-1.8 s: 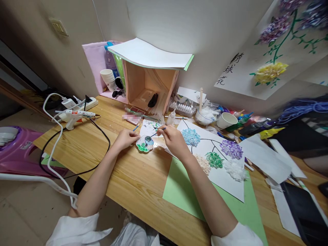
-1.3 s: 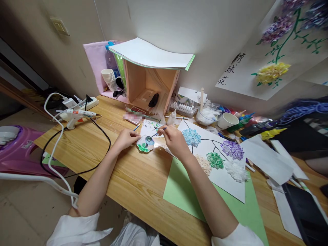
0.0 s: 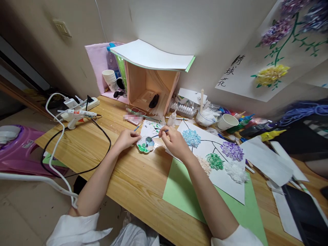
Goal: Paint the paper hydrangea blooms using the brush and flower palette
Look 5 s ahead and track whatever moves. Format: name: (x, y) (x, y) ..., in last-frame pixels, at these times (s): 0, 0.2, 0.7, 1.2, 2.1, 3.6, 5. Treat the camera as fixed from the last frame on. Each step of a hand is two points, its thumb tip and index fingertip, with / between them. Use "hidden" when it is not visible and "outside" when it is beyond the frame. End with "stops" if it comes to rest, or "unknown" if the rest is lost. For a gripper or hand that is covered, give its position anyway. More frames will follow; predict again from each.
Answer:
blue paintbrush: (160, 134) (161, 135) (160, 133) (160, 133) (161, 134) (162, 134) (167, 129)
right hand: (163, 132)/(160, 136) (163, 132)/(160, 137) (161, 132)/(158, 137) (162, 131)/(159, 136) (163, 131)/(160, 136) (164, 131)/(161, 136) (172, 123)/(168, 128)

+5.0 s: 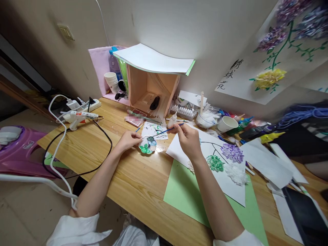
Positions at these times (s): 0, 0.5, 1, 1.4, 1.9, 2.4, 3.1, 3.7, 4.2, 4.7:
blue paintbrush: (168, 130) (303, 118) (307, 195) (301, 197) (298, 196) (301, 192) (254, 196) (295, 212) (289, 206) (290, 194)
flower-shaped paint palette: (148, 146) (171, 143) (231, 181) (231, 193) (231, 195) (231, 198) (233, 203) (218, 177) (215, 176) (213, 174)
left hand: (144, 142)/(142, 140) (169, 139)/(165, 138) (228, 173)/(217, 169) (227, 183)/(218, 180) (226, 185)/(218, 181) (226, 186)/(219, 185) (231, 191)/(223, 188) (216, 169)/(209, 166) (214, 168)/(206, 165) (212, 167)/(204, 163)
right hand: (173, 124)/(169, 129) outside/(304, 119) outside/(307, 198) (315, 203)/(295, 196) (317, 201)/(293, 195) outside/(306, 193) (277, 199)/(272, 200) (305, 225)/(281, 210) (305, 217)/(280, 203) (298, 200)/(276, 190)

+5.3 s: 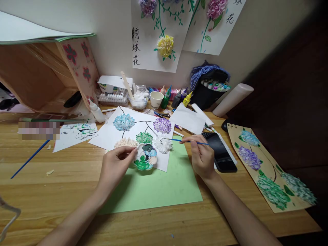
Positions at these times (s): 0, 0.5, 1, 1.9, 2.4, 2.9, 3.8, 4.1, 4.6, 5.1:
blue paintbrush: (186, 141) (193, 141) (181, 158) (184, 140) (186, 139) (183, 150) (183, 142) stops
right hand: (193, 143)/(182, 144) (201, 143)/(187, 142) (185, 162)/(172, 159) (191, 141)/(181, 142) (194, 141)/(183, 143) (194, 152)/(181, 151) (189, 144)/(178, 144) (189, 143)/(178, 143) (189, 143)/(178, 143) (187, 143)/(176, 141)

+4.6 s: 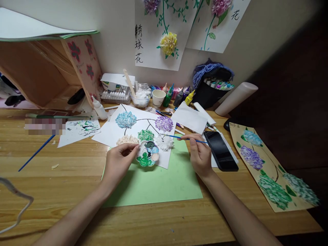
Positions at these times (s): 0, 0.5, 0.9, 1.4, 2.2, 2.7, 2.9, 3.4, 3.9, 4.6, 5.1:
blue paintbrush: (186, 139) (184, 139) (185, 138) (182, 150) (178, 124) (173, 125) (177, 124) (175, 126) stops
flower-shaped paint palette: (148, 154) (148, 154) (148, 154) (147, 153) (148, 143) (146, 148) stops
left hand: (141, 147)/(140, 147) (141, 147)/(140, 147) (141, 147)/(140, 146) (140, 146)/(140, 146) (142, 137)/(141, 137) (140, 141)/(139, 141) stops
right hand: (190, 140)/(179, 140) (188, 140)/(178, 138) (191, 140)/(180, 139) (187, 153)/(175, 151) (181, 119)/(175, 125) (178, 121)/(173, 127) (180, 119)/(174, 126) (179, 120)/(173, 127) (180, 120)/(174, 127) (179, 120)/(173, 127) (177, 123)/(172, 128)

